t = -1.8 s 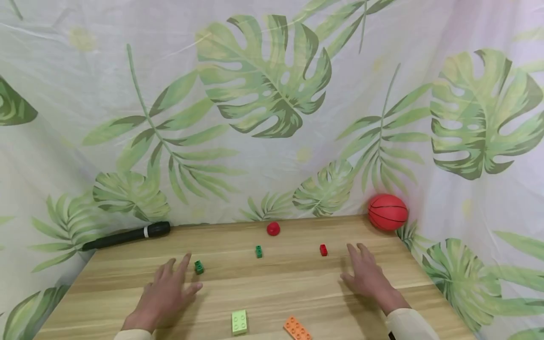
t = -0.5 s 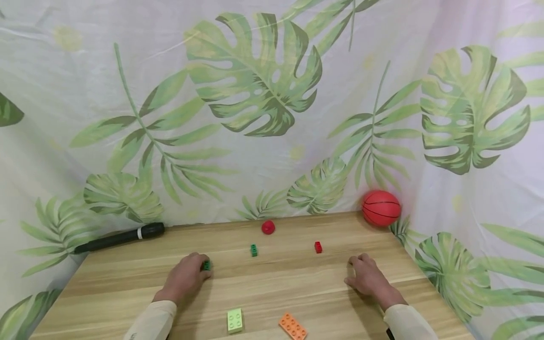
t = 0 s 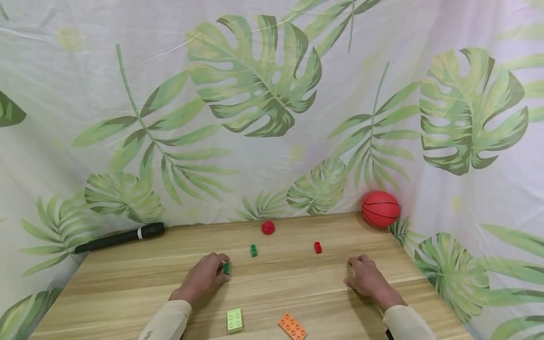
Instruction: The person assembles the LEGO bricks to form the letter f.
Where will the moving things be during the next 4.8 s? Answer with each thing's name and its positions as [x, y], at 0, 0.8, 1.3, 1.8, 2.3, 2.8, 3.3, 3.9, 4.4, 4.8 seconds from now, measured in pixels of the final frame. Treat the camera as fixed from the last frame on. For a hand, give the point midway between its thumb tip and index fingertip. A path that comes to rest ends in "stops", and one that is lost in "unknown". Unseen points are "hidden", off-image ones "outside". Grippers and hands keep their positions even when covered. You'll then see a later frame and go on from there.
small red LEGO brick: [318, 247] [318, 247] [317, 248] [317, 247] [318, 251] [298, 247] [243, 252] [230, 261] stops
right hand: [335, 269] [316, 254] [309, 250] [306, 247] [307, 251] [285, 249] [233, 253] [219, 263] [218, 265] [217, 268]

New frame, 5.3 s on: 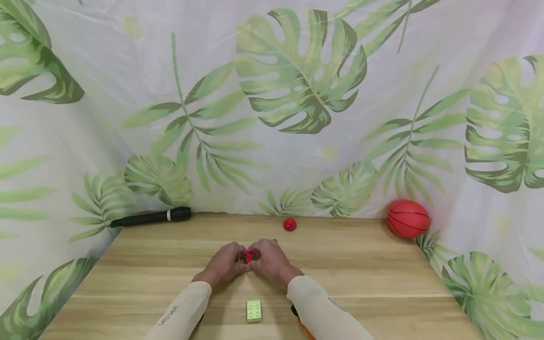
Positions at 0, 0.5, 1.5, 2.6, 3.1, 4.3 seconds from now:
flat orange LEGO plate: [306, 329] [306, 329] [306, 329] [306, 329] [309, 325] [308, 317]
right hand: [240, 258] [239, 259] [239, 259] [295, 298] [296, 326] [296, 320]

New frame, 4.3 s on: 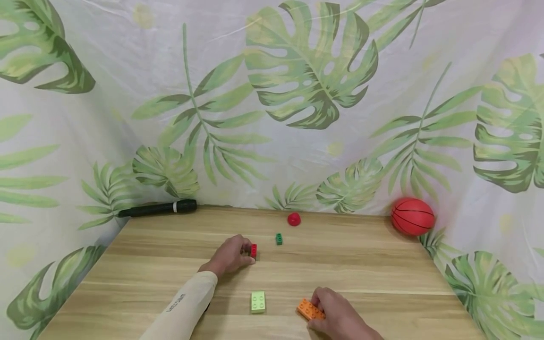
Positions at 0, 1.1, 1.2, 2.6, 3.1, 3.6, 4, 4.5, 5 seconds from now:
flat orange LEGO plate: [311, 311] [273, 248] [267, 248] [257, 249] stops
right hand: [300, 312] [264, 250] [259, 249] [248, 248] stops

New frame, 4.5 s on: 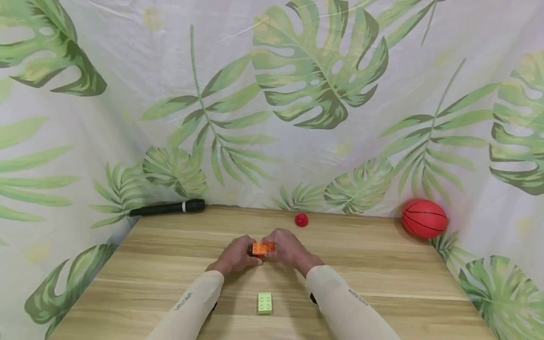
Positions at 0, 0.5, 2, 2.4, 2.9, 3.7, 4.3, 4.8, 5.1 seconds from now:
right hand: [254, 250] [254, 250] [254, 249] [262, 240] [280, 236] [276, 242] [277, 245] [278, 245] [275, 237]

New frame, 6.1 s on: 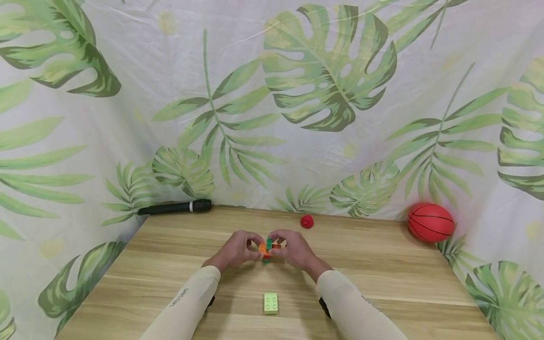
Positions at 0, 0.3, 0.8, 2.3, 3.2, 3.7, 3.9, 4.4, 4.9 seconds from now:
lime green LEGO brick: [270, 303] [270, 303] [270, 303] [270, 303] [273, 305] [276, 281] [281, 256] [282, 239] [276, 241]
right hand: [258, 244] [257, 244] [257, 246] [267, 254] [261, 305] [266, 281] [270, 257] [269, 240] [263, 242]

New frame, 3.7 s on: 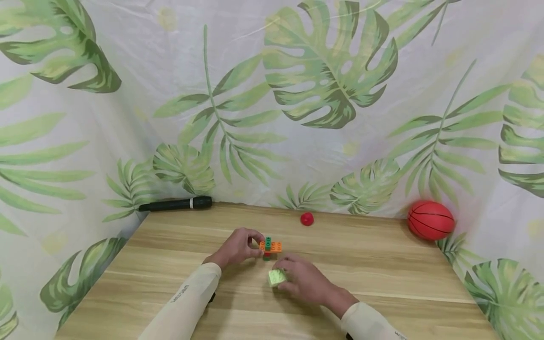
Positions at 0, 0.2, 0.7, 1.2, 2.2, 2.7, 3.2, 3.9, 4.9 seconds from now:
small red LEGO brick: [267, 254] [267, 254] [267, 255] [267, 255] [267, 256] [268, 255] [268, 254] [271, 254] [278, 252]
small dark green LEGO brick: [268, 243] [268, 243] [268, 244] [268, 245] [269, 248] [270, 247] [270, 248] [271, 248] [280, 241]
lime green LEGO brick: [276, 278] [281, 253] [282, 236] [275, 238] [274, 240] [274, 240] [274, 240] [275, 240] [284, 235]
left hand: [255, 247] [255, 247] [255, 247] [255, 248] [256, 247] [257, 247] [256, 247] [257, 245] [267, 245]
right hand: [265, 277] [270, 253] [269, 237] [263, 239] [262, 239] [263, 239] [264, 238] [272, 243] [278, 247]

